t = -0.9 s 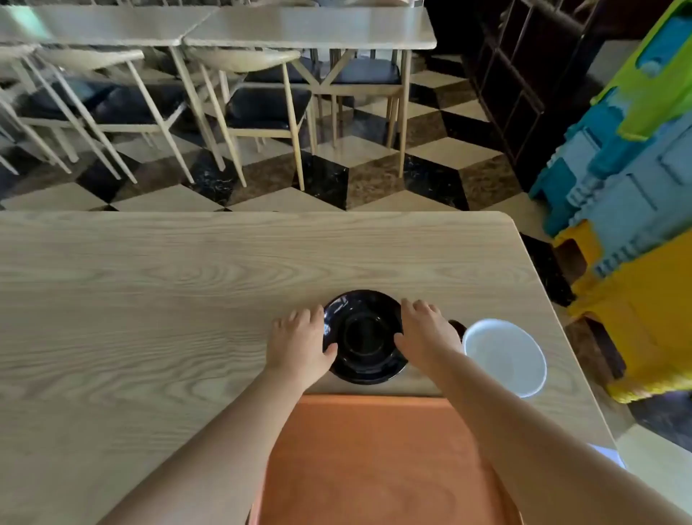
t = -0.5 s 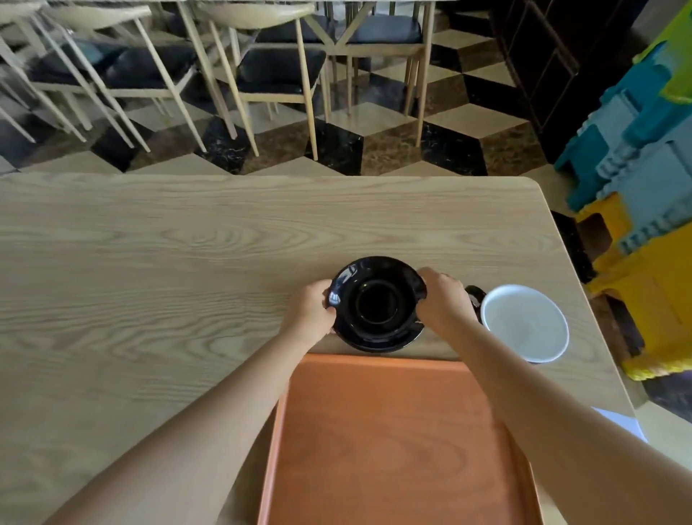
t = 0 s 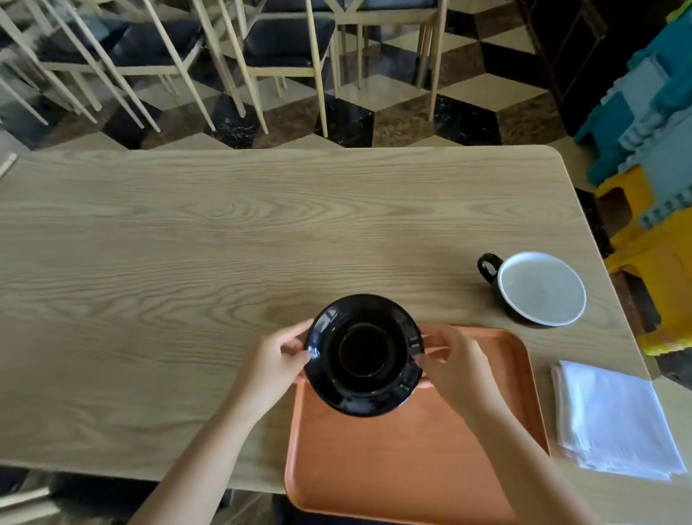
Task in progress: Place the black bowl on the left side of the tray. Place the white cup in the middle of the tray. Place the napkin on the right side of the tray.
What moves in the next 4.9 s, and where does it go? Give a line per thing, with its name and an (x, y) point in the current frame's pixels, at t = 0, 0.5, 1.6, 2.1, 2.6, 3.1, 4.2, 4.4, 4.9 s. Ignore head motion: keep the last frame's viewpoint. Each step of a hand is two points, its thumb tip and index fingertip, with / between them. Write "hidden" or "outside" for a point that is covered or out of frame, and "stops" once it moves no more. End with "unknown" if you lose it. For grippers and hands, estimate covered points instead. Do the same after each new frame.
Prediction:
black shallow bowl: (363, 354) (358, 382) (377, 387) stops
white cup with black handle: (540, 289) (540, 289) (540, 289) (531, 293) (511, 348) (505, 357) stops
folded white napkin: (616, 420) (616, 420) (616, 420) (616, 420) (616, 420) (616, 420) (616, 420) (630, 434) (564, 479)
left hand: (306, 354)/(313, 316) (306, 374)/(311, 336) (492, 311)/(512, 266) (493, 317)/(492, 288) (473, 390)/(466, 355) (472, 393)/(461, 358) (588, 503)/(580, 436) (580, 504)/(596, 440) (512, 517)/(550, 484)
right hand: (421, 359)/(410, 334) (415, 387)/(403, 361) (542, 352)/(550, 323) (544, 343)/(558, 331) (542, 384)/(540, 377) (538, 395)/(534, 381) (654, 449)/(630, 417) (676, 459)/(655, 423) (604, 497)/(601, 467)

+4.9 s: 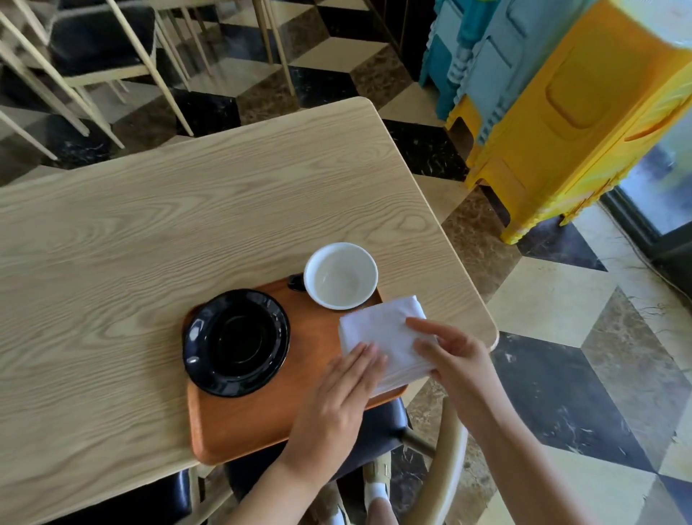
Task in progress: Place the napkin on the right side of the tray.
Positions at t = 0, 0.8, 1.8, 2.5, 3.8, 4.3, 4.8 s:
black shallow bowl: (236, 342) (236, 342) (229, 348) (233, 367) stops
white cup with black handle: (341, 276) (341, 276) (341, 276) (341, 276) (334, 281) (327, 288) (327, 289)
folded white napkin: (386, 343) (349, 361) stops
left hand: (364, 386)/(381, 352) (354, 436)/(348, 382) (234, 438)/(230, 397) (234, 465)/(230, 418) (309, 293)/(301, 258) (305, 309)/(290, 271) (357, 392)/(354, 358)
right hand: (415, 344)/(403, 324) (371, 391)/(370, 357) (290, 391)/(282, 366) (286, 414)/(282, 388) (365, 282)/(356, 246) (359, 281)/(345, 249) (380, 367)/(374, 339)

